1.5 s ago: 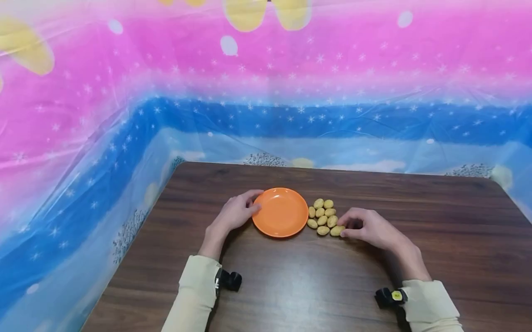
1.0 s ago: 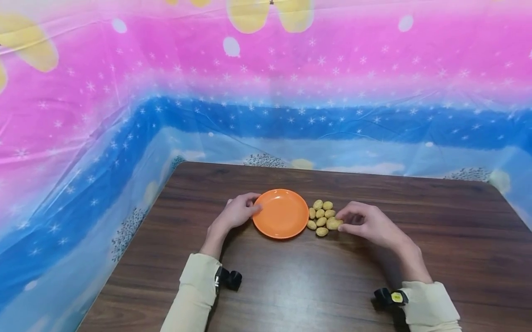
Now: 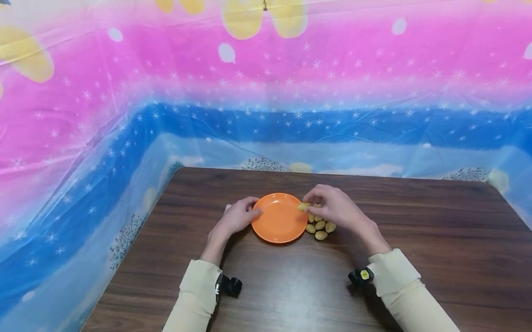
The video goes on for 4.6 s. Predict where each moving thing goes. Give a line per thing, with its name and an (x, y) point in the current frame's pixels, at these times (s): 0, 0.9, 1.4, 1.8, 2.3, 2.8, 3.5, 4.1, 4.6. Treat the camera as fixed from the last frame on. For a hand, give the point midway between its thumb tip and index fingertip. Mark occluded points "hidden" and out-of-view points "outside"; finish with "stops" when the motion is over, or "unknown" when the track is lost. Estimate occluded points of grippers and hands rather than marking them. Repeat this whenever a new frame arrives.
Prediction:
tan oval nut: (303, 207) (290, 201) (283, 201) (280, 203) stops
right hand: (298, 204) (285, 199) (278, 199) (275, 201) (282, 202) (291, 206) (307, 210) (315, 215) (320, 218)

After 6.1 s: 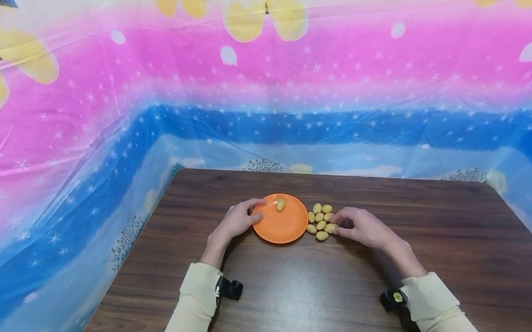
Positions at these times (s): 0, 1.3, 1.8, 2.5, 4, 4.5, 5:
tan oval nut: (331, 228) (322, 212) (312, 207) (297, 204) (289, 206) stops
right hand: (324, 223) (316, 210) (306, 206) (291, 203) (288, 201) (296, 201) (304, 202)

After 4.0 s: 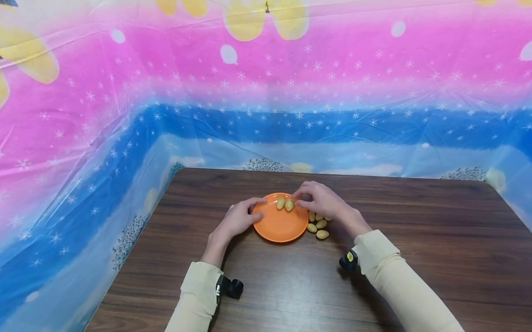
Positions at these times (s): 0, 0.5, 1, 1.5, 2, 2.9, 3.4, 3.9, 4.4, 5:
tan oval nut: (317, 208) (317, 208) (317, 208) (317, 208) (317, 208) (317, 206) (310, 203) (305, 204) (298, 206) (293, 207)
right hand: (288, 200) (296, 200) (305, 201) (309, 202) (309, 203) (310, 201) (303, 200) (297, 201) (291, 202) (286, 203)

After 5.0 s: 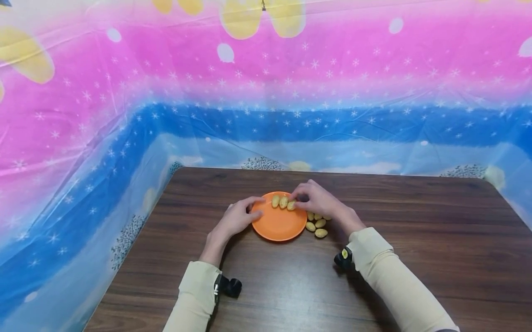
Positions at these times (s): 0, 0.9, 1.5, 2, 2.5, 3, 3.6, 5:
tan oval nut: hidden hidden hidden (325, 208) (325, 208) (328, 207) (327, 207) (306, 204)
right hand: (285, 202) (297, 196) (308, 197) (314, 200) (317, 201) (320, 203) (319, 203) (296, 202)

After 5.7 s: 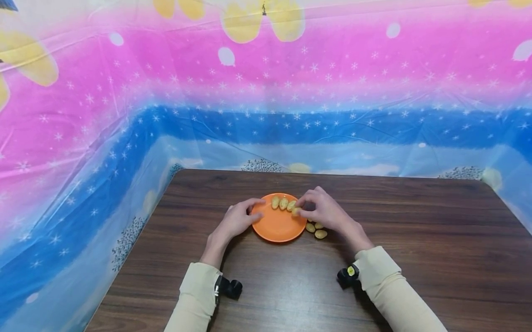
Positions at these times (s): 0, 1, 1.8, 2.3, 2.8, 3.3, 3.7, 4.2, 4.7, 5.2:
tan oval nut: hidden hidden hidden hidden (328, 217) (328, 217) (328, 217) (327, 215) (320, 214) (310, 217)
right hand: (289, 209) (291, 209) (308, 209) (314, 211) (319, 212) (320, 213) (320, 213) (319, 211) (313, 211) (302, 213)

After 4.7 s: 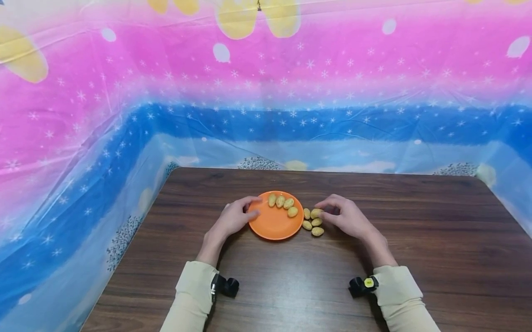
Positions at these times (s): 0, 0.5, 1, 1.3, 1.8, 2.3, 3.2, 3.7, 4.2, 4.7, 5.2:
tan oval nut: (317, 212) (307, 214) (297, 218) (294, 220) stops
right hand: (310, 209) (299, 211) (290, 215) (287, 216) (286, 217) (293, 213) (306, 208) stops

